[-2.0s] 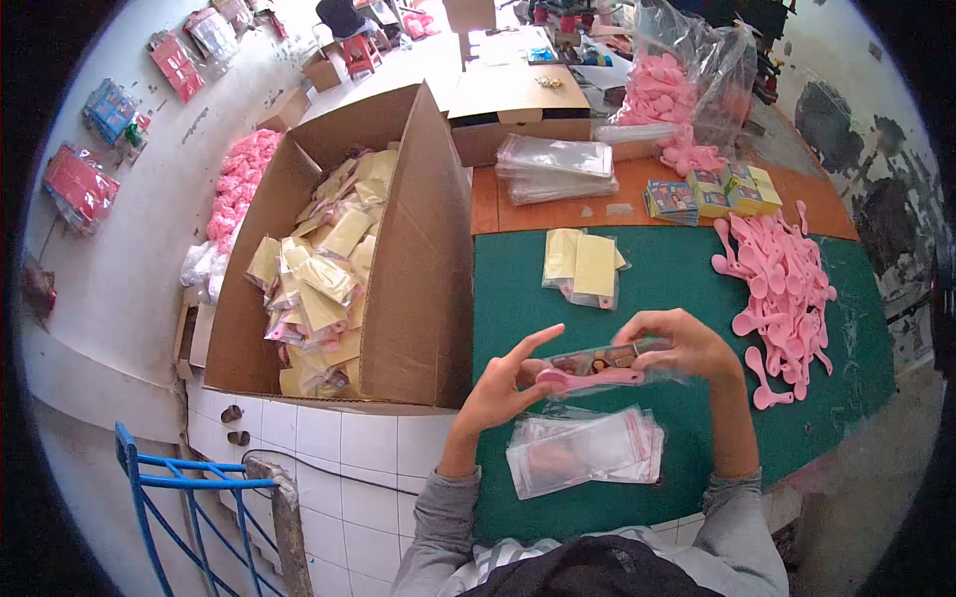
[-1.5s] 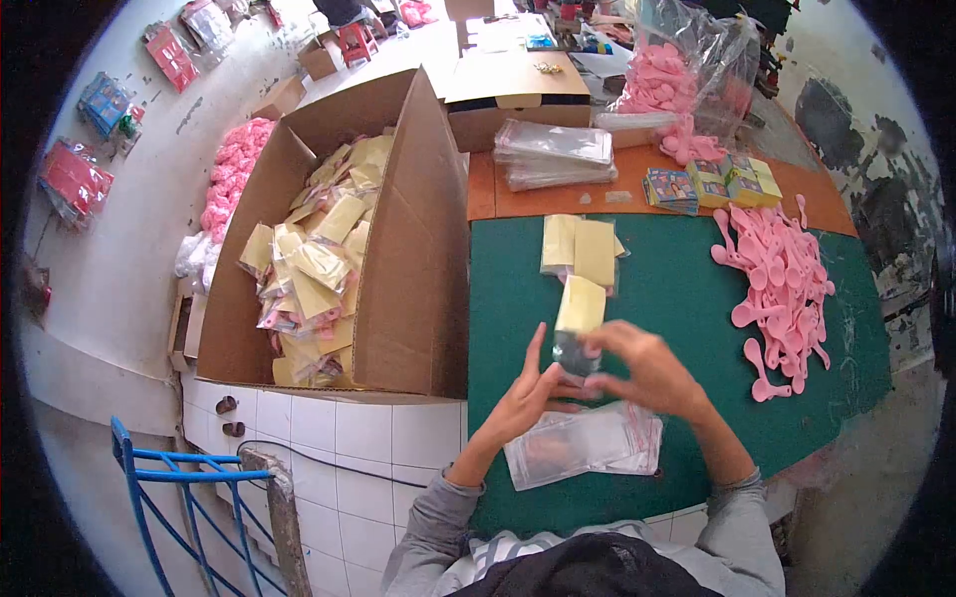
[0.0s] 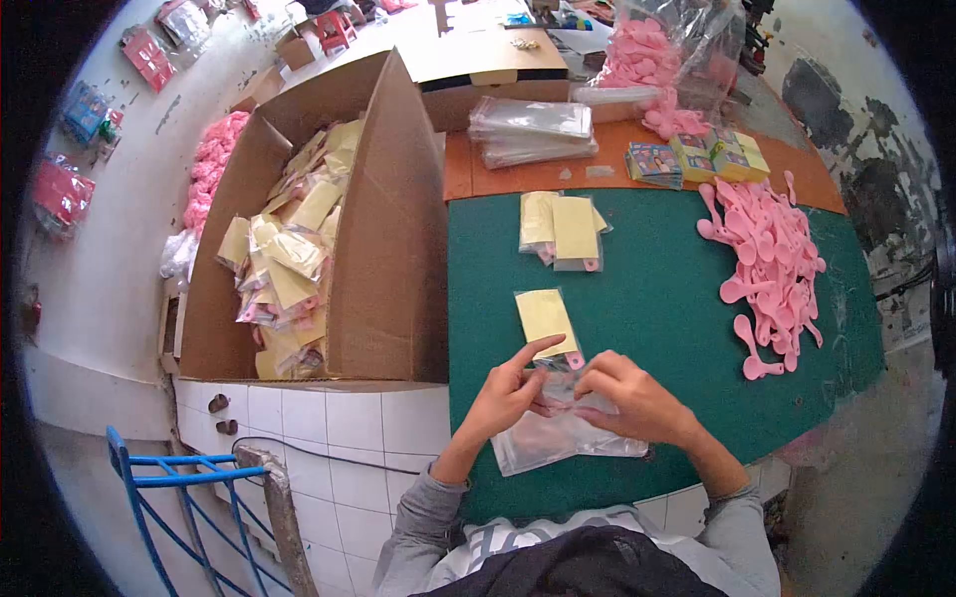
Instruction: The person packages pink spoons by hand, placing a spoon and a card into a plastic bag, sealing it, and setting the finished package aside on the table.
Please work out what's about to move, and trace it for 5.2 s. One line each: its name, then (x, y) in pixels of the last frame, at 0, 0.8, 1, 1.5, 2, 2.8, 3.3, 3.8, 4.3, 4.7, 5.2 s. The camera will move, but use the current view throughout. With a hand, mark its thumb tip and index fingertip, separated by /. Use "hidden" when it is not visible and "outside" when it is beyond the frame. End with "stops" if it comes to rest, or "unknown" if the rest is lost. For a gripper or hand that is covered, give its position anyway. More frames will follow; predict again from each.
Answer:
left hand: (543, 373)/(558, 340) (528, 376)/(551, 362) (533, 375)/(556, 364) (531, 382)/(554, 370) (533, 381)/(555, 369) (531, 383)/(552, 370) (533, 383)/(555, 368) (533, 382)/(553, 368) (534, 381)/(555, 368) (528, 368)/(550, 357) (534, 383)/(537, 365)
right hand: (585, 414)/(589, 397) (787, 307)/(787, 300) (776, 327)/(774, 321) unknown

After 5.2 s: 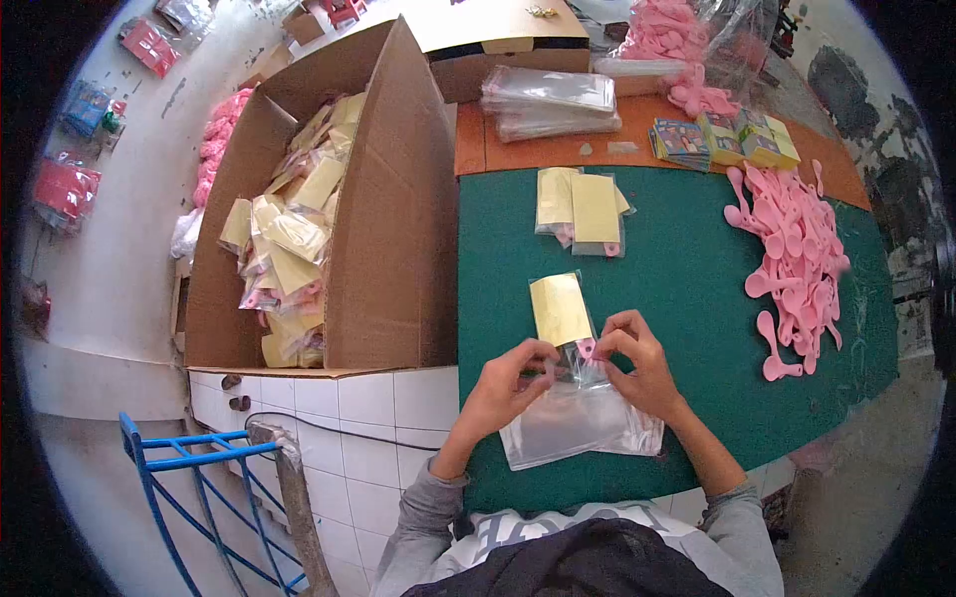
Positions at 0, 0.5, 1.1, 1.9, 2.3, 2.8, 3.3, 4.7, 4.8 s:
clear packet with pink spoon and card: (563, 318) (564, 316) (561, 318) (581, 203) stops
clear plastic bag: hidden hidden hidden (587, 416) (584, 416) (588, 371) (587, 370) (582, 364) (576, 361)
pink plastic spoon: hidden hidden hidden hidden hidden (673, 348) (654, 341) (580, 369) (573, 367)
bunch of pink spoons: (765, 207) (765, 207) (765, 207) (756, 210) (719, 272) stops
left hand: (547, 377)/(551, 357) (551, 365)/(546, 360) (546, 367)/(541, 339) (598, 406)/(597, 369) (600, 399)/(601, 382) (583, 373)/(576, 364) (593, 379)/(592, 364) (575, 358)/(594, 368) (565, 356)/(588, 365)
right hand: (601, 363)/(601, 352) (592, 344)/(597, 344) (589, 345)/(586, 323) (745, 226)/(765, 200) (723, 293)/(736, 280) (706, 315)/(698, 309) (702, 322)/(707, 307) (681, 140)/(696, 135) (693, 134)/(708, 133)

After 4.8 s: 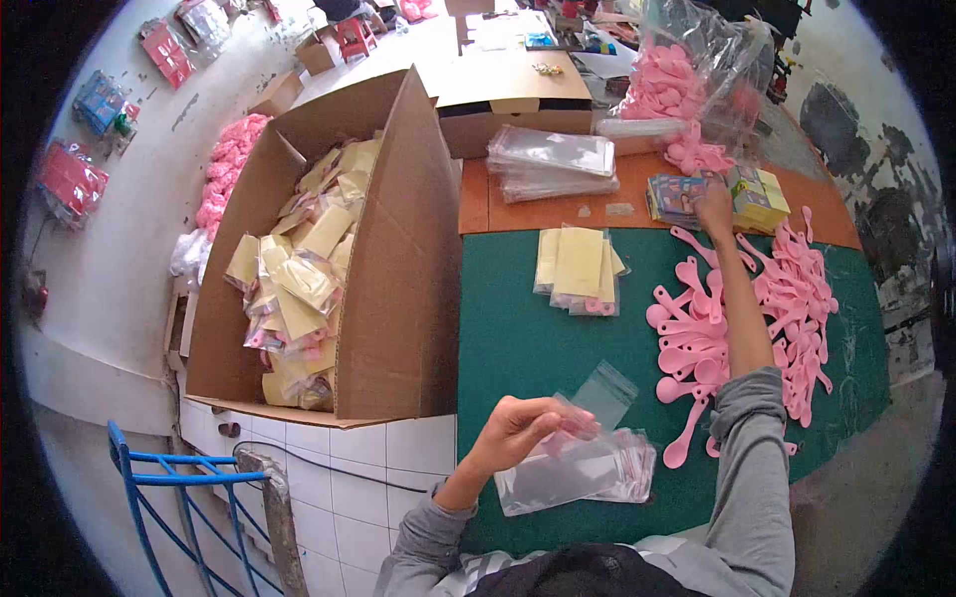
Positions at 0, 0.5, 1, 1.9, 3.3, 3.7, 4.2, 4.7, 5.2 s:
clear plastic bag: (571, 421) (562, 401) (568, 415) (600, 416) (583, 394) (575, 394) (582, 392) (578, 388) (576, 386)
pink plastic spoon: (568, 425) (555, 417) (559, 421) (593, 428) (593, 421) stops
picture card with yellow back: hidden (683, 307) (627, 388) (595, 408) (584, 381) (576, 380) stops
picture card with yellow back: hidden (650, 308) (665, 328) stops
left hand: (560, 416)/(581, 423) (567, 381)/(588, 382) (576, 388)/(586, 392) (560, 420)/(556, 371) (570, 440)/(584, 402) (560, 433)/(585, 425) (554, 441)/(567, 425) (566, 434)/(561, 426) (562, 422)/(552, 412)
right hand: (688, 193)/(702, 191) (707, 279)/(705, 270) (669, 366)/(668, 357) (626, 417)/(634, 407) (589, 474)/(589, 468) (794, 318)/(800, 295) (611, 434)/(612, 423) (605, 418)/(608, 419) (603, 415)/(606, 407)

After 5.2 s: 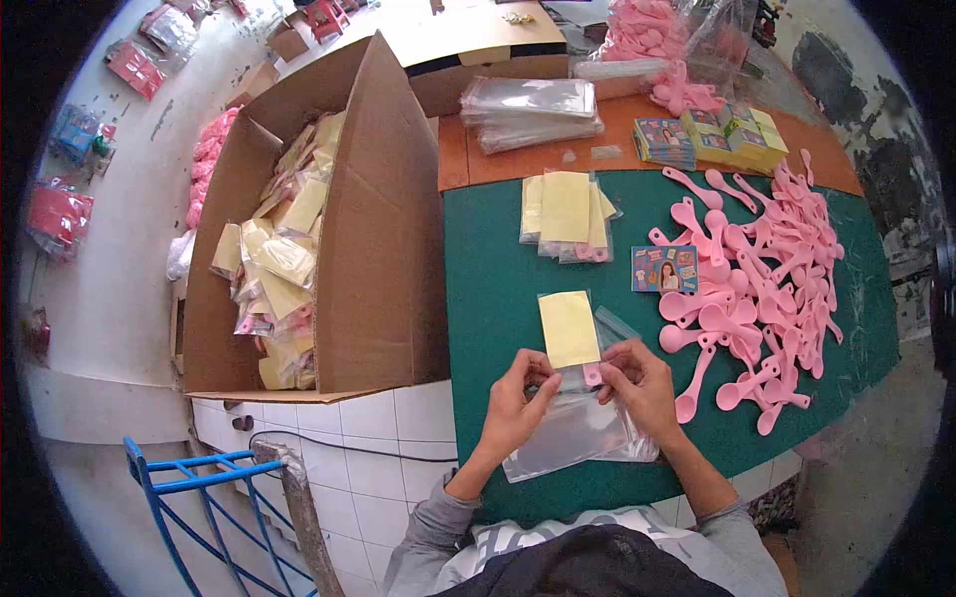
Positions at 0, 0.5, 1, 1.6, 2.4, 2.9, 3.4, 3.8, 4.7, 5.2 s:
clear plastic bag: (572, 339) (551, 236) (538, 251) stops
pink plastic spoon: (592, 372) (581, 325) (567, 273) stops
picture card with yellow back: (569, 328) (546, 228) (534, 243) stops
picture card with yellow back: (663, 269) (663, 269) (663, 269) (663, 269) (663, 269) (658, 274) (643, 361) (649, 389) (603, 368) (586, 353)
clear plastic bag: (611, 334) (611, 334) (596, 374) (599, 368) (604, 388) (579, 445) (578, 403) (605, 408) (608, 388) (598, 380)
pink plastic spoon: (690, 303) (689, 306) (692, 305) (640, 339) (635, 365) (588, 433) (578, 399) (589, 400) (596, 376) (594, 373)
left hand: (559, 379)/(548, 369) (563, 294)/(545, 252) (582, 357)/(584, 323) (594, 380)/(595, 338) (600, 368)/(616, 369) (575, 418)/(602, 410) (589, 367)/(597, 363) (606, 381)/(617, 367) (567, 390)/(565, 324) (560, 367)/(565, 327)
right hand: (603, 368)/(606, 360) (694, 312)/(694, 291) (691, 322)/(684, 295) (667, 334)/(663, 326) (655, 352)/(674, 321) (675, 276)/(680, 248) (684, 343)/(673, 322) (697, 388)/(677, 362) (640, 368)/(654, 361) (647, 379)/(633, 352)

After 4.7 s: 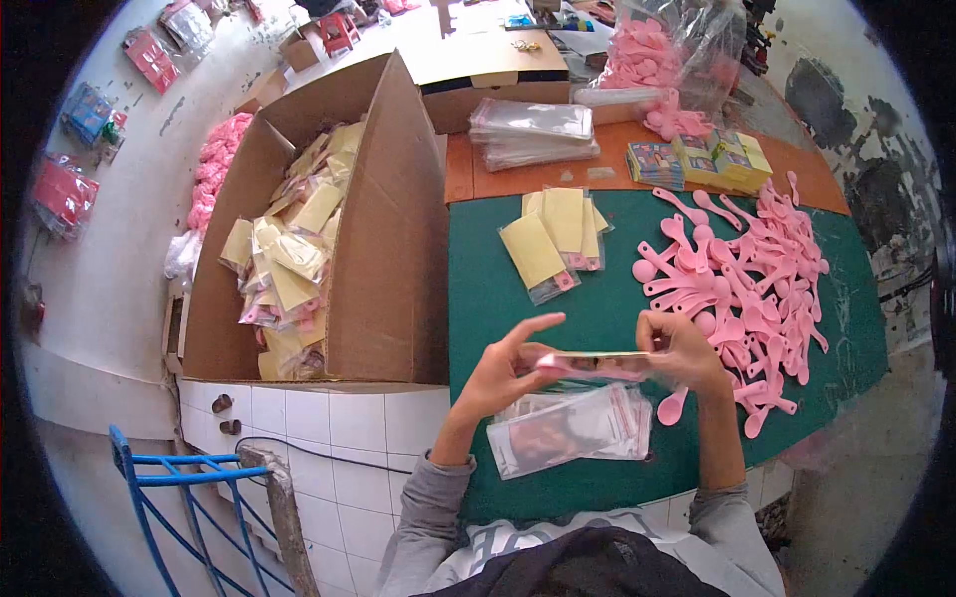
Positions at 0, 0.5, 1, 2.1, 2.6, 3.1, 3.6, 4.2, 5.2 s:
picture card with yellow back: (595, 361) (580, 346) (579, 326) (566, 351) (568, 355) (572, 374) (568, 375) (566, 315) (556, 262)
clear plastic bag: (600, 366) (596, 357) (580, 340) (568, 363) (568, 367) (573, 384) (570, 384) (569, 326) (561, 268)
pink plastic spoon: (589, 369) (587, 364) (592, 368) (574, 395) (580, 394) (592, 414) (590, 417) (584, 369) (592, 282)
clear plastic bag: hidden hidden hidden hidden hidden hidden hidden (575, 424) (586, 402)
left hand: (561, 382)/(559, 322) (555, 359)/(560, 324) (544, 402)/(533, 361) (550, 401)/(559, 375) (544, 411)/(565, 403) (555, 430)/(551, 419) (552, 417)/(545, 407) (549, 370)/(551, 317) (588, 391)/(590, 380)
right hand: (629, 362)/(642, 356) (635, 370)/(622, 346) (588, 423)/(583, 395) (615, 459)/(614, 436) (655, 387)/(664, 351) (599, 421)/(604, 414) (597, 405)/(608, 404) (692, 380)/(699, 355) (665, 376)/(678, 361)

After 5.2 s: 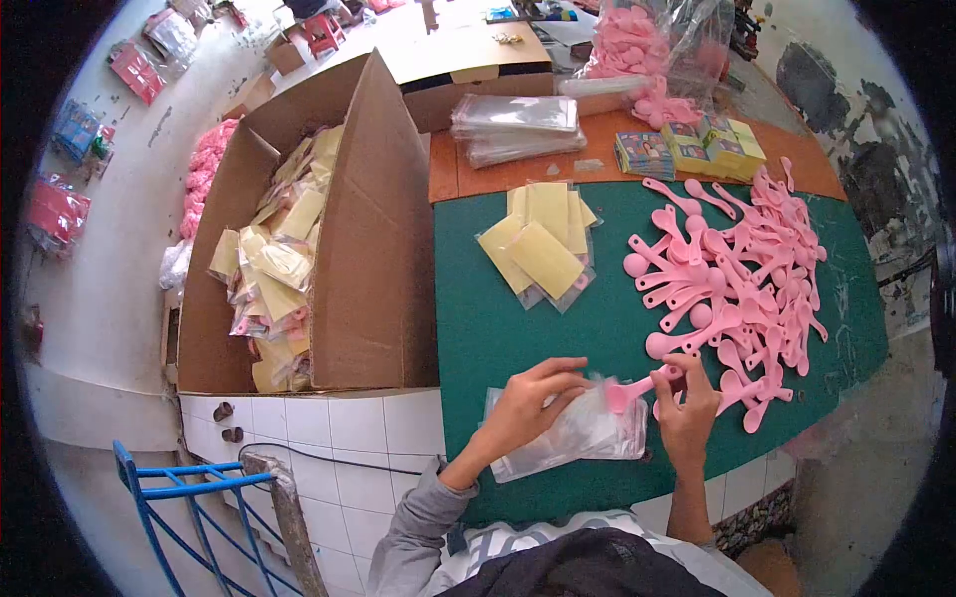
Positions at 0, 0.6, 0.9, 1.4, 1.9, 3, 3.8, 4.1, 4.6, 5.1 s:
clear plastic bag: (575, 406) (575, 398) (580, 391) (589, 382) (563, 412) (566, 437) (600, 399) (578, 395) (564, 365) (547, 352)
pink plastic spoon: (642, 387) (633, 367) (610, 386) (589, 388) (565, 416) (560, 416) (590, 388) (573, 383) (556, 367) (558, 389)
picture card with yellow back: hidden hidden hidden hidden (649, 147) (586, 387) (590, 365) (570, 361) (554, 348) (552, 341)
left hand: (580, 393)/(581, 381) (572, 394)/(571, 366) (587, 381)/(590, 354) (576, 378)/(601, 375) (556, 399)/(582, 401) (571, 385)/(547, 312) (567, 389)/(562, 346) (544, 371)/(546, 336) (516, 355)/(504, 322) (532, 407)/(513, 355)
right hand: (658, 375)/(672, 359) (670, 355)/(675, 342) (632, 361)/(643, 341) (636, 165)/(635, 174) (669, 139)/(676, 136) (581, 399)/(597, 383) (610, 375)/(628, 368) (625, 404)/(609, 375) (600, 387)/(590, 368) (556, 429)/(562, 377)

